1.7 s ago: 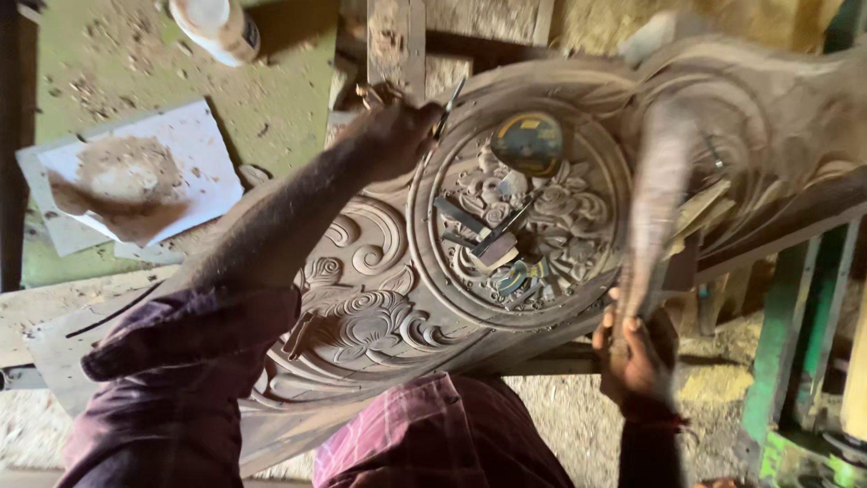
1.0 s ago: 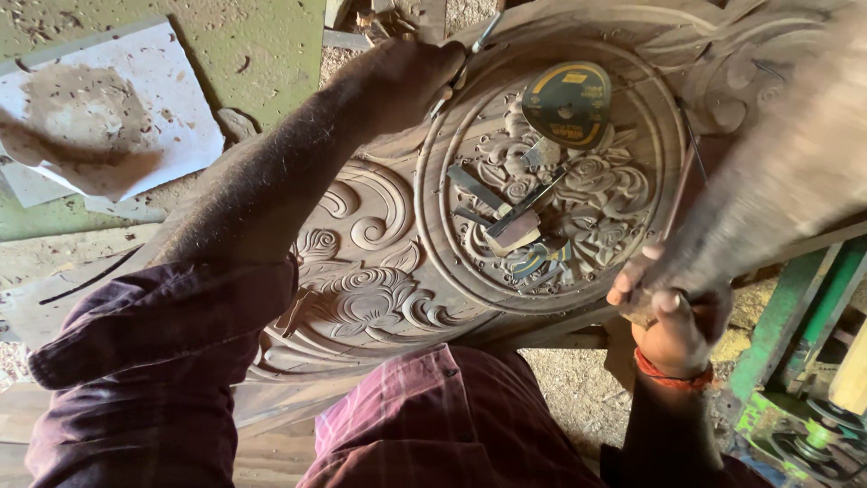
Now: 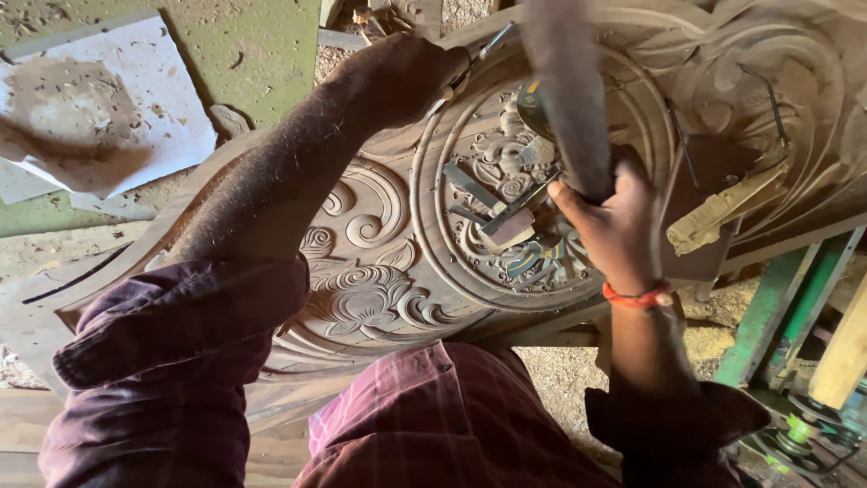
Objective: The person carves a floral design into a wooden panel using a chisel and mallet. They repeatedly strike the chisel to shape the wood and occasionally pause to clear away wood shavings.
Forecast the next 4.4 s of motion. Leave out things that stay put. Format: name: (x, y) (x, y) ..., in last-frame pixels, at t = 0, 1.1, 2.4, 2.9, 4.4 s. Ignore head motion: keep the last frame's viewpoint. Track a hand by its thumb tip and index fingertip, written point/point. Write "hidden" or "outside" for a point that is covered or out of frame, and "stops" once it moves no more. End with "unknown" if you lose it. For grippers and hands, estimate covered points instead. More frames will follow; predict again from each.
metal chisel: (471, 65) (468, 60) (468, 75) (462, 85) (455, 102)
long wooden mallet: (574, 102) (620, 72) (610, 86) (551, 89) (554, 112)
left hand: (439, 79)/(454, 63) (436, 76)/(454, 60) (442, 83)/(464, 69) (444, 83)/(465, 69) (446, 97)/(466, 83)
right hand: (555, 184)/(589, 166) (570, 116)/(648, 48) (569, 140)/(631, 82) (546, 155)/(596, 89) (535, 182)/(583, 119)

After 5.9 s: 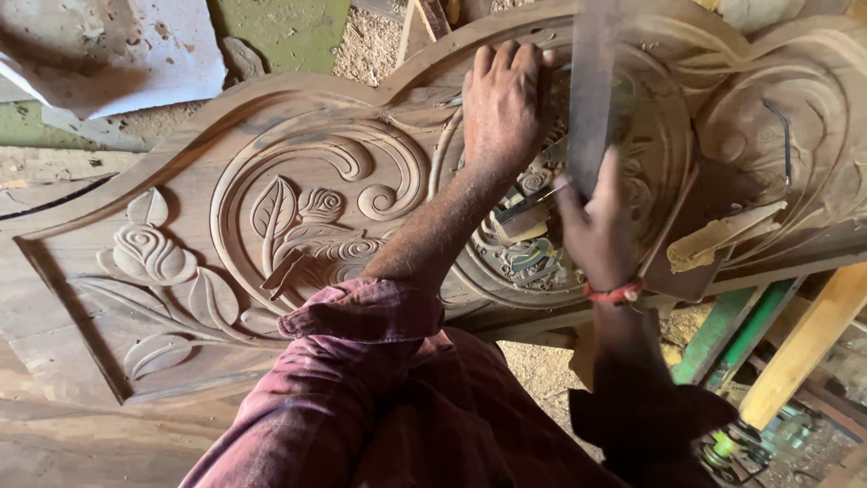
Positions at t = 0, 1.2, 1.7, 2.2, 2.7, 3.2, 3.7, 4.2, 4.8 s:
metal chisel: (504, 84) (496, 93) (498, 93) (493, 95) (492, 98) (487, 99) (486, 100) (478, 105) (476, 104)
long wooden mallet: (591, 108) (626, 126) (640, 133) (591, 130) (663, 121) (572, 125) (657, 131) (559, 128) (558, 143)
left hand: (555, 64)/(536, 67) (548, 65)/(526, 75) (549, 69)/(528, 77) (546, 73)/(525, 84) (537, 74)/(519, 81) (534, 75)/(516, 84) (531, 75)/(513, 70) (526, 88)/(506, 82) (527, 81)/(506, 73)
right hand: (566, 180)/(617, 138) (571, 176)/(596, 158) (588, 178)/(659, 154) (553, 194)/(575, 160) (593, 185)/(664, 162) (535, 197)/(582, 146) (582, 191)/(656, 167) (524, 196)/(560, 154) (521, 204)/(525, 181)

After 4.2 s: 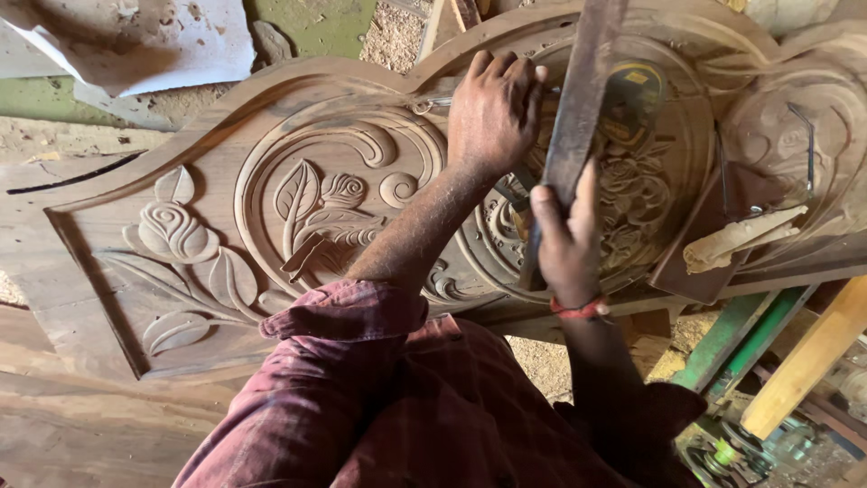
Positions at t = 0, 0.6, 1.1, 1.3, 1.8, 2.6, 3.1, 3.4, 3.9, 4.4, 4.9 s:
metal chisel: (493, 98) (493, 97) (490, 96) (477, 99) (530, 138) (563, 69) (559, 63) stops
long wooden mallet: (576, 125) (576, 140) (628, 128) (561, 128) (700, 186) (696, 189) (741, 157) (745, 149) (681, 118) (680, 115) (705, 113)
left hand: (544, 82)/(523, 76) (547, 75)/(525, 67) (540, 78)/(522, 79) (534, 72)/(516, 78) (592, 158)/(584, 126) (620, 35)/(605, 41) (610, 32)/(601, 30) (604, 28)/(598, 21) (607, 32)/(600, 25) (614, 33)/(601, 34) (605, 41)/(594, 32)
right hand: (536, 192)/(574, 150) (533, 200)/(542, 176) (572, 196)/(633, 156) (543, 201)/(614, 166) (619, 225)/(696, 204) (626, 230)/(700, 205) (648, 220)/(709, 185) (666, 197)/(705, 170) (642, 160)/(672, 134) (647, 152)/(662, 122) (668, 139)/(699, 117)

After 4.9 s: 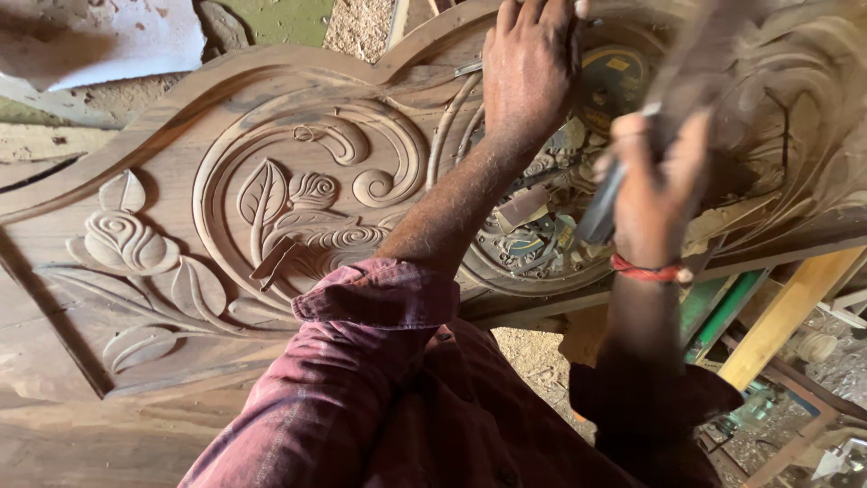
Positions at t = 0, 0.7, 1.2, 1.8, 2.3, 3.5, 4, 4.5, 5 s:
metal chisel: (526, 46) (523, 47) (519, 52) (513, 53) (511, 50) (503, 61) (480, 63) (509, 57) (509, 58)
long wooden mallet: (677, 92) (653, 89) (635, 97) (607, 101) (670, 95) (589, 98) (623, 94) (704, 104) (634, 99)
left hand: (575, 18)/(563, 9) (563, 25)/(555, 8) (566, 20)/(556, 17) (569, 14)/(552, 19) (564, 17)/(543, 28) (565, 28)/(539, 38) (536, 37)/(522, 44) (574, 21)/(552, 35) (568, 22)/(544, 30)
right hand: (641, 120)/(672, 96) (611, 139)/(645, 121) (584, 157)/(633, 87) (582, 165)/(638, 95) (606, 139)/(662, 86) (565, 172)/(586, 123) (566, 156)/(597, 134) (626, 171)/(686, 125) (576, 169)/(637, 114)

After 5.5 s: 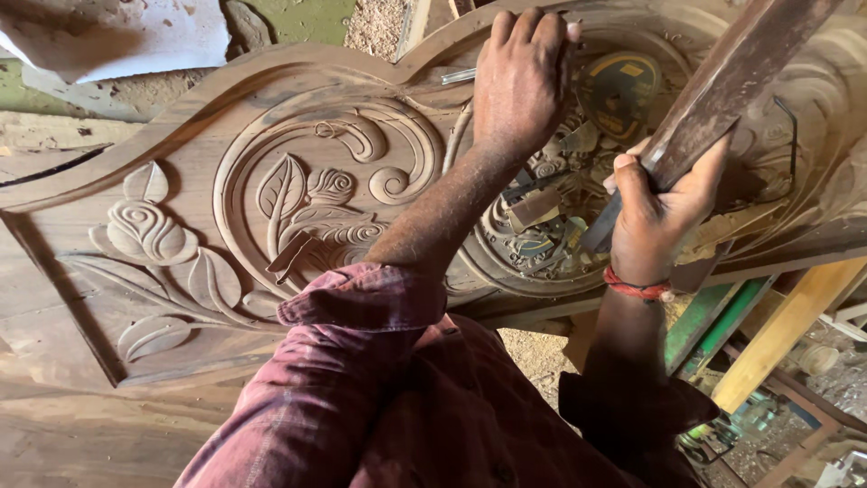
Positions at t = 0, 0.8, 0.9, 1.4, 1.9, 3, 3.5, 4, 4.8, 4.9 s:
metal chisel: (511, 64) (520, 59) (522, 58) (516, 66) (513, 63) (501, 62) (489, 65) (493, 65) (209, 4) (224, 76)
long wooden mallet: (704, 108) (697, 108) (677, 104) (604, 101) (661, 111) (671, 105) (582, 99) (576, 107) (604, 210) (592, 222)
left hand: (574, 34)/(554, 40) (583, 26)/(565, 27) (581, 27)/(562, 28) (581, 37)/(555, 46) (575, 38)/(551, 38) (561, 34)/(541, 42) (550, 38)/(532, 50) (553, 45)/(528, 51) outside/(240, 21) (230, 89)/(258, 100)
right hand: (623, 163)/(724, 112) (622, 162)/(722, 105) (602, 165)/(696, 104) (573, 171)/(635, 112) (592, 164)/(660, 120) (595, 166)/(663, 129) (540, 171)/(583, 123) (532, 176)/(596, 129) (554, 261)/(578, 236) (548, 274)/(576, 240)

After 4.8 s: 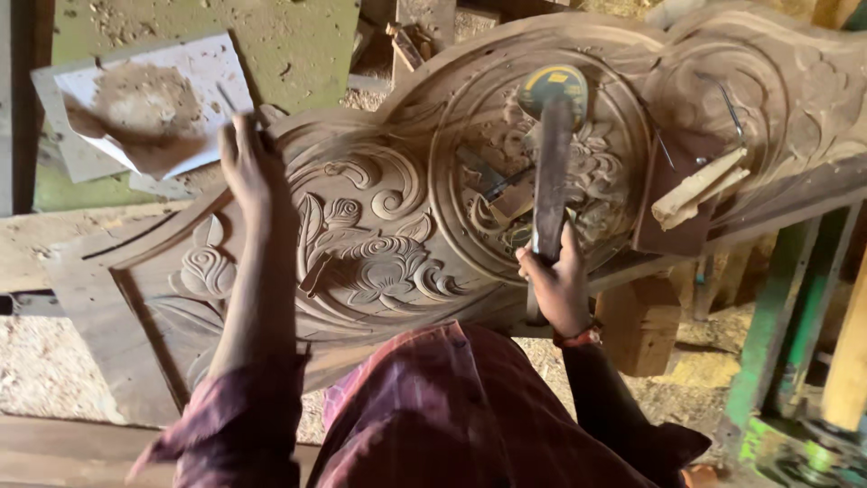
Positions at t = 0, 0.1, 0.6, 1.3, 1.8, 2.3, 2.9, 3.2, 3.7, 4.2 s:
metal chisel: (238, 119) (249, 158) (305, 188) (364, 159) (412, 95) (436, 90) (440, 98) (444, 95) (447, 102) (450, 108)
long wooden mallet: (549, 197) (545, 211) (510, 249) (538, 226) (543, 196) (540, 186) (535, 192) (536, 190) (532, 184) (510, 140)
left hand: (238, 115)/(258, 126) (253, 166)/(273, 171) (323, 205)/(330, 191) (395, 149)/(392, 140) (430, 104)/(435, 94) (434, 103)/(439, 88) (441, 94)/(444, 87) (439, 101)/(442, 88) (440, 103)/(445, 94) (437, 106)/(448, 102)
right hand: (521, 249)/(535, 224) (520, 262)/(539, 229) (503, 301)/(514, 266) (518, 277)/(528, 255) (519, 251)/(543, 210) (515, 245)/(532, 217) (511, 247)/(530, 212) (511, 246)/(527, 214) (508, 243)/(531, 203) (494, 192)/(525, 160)

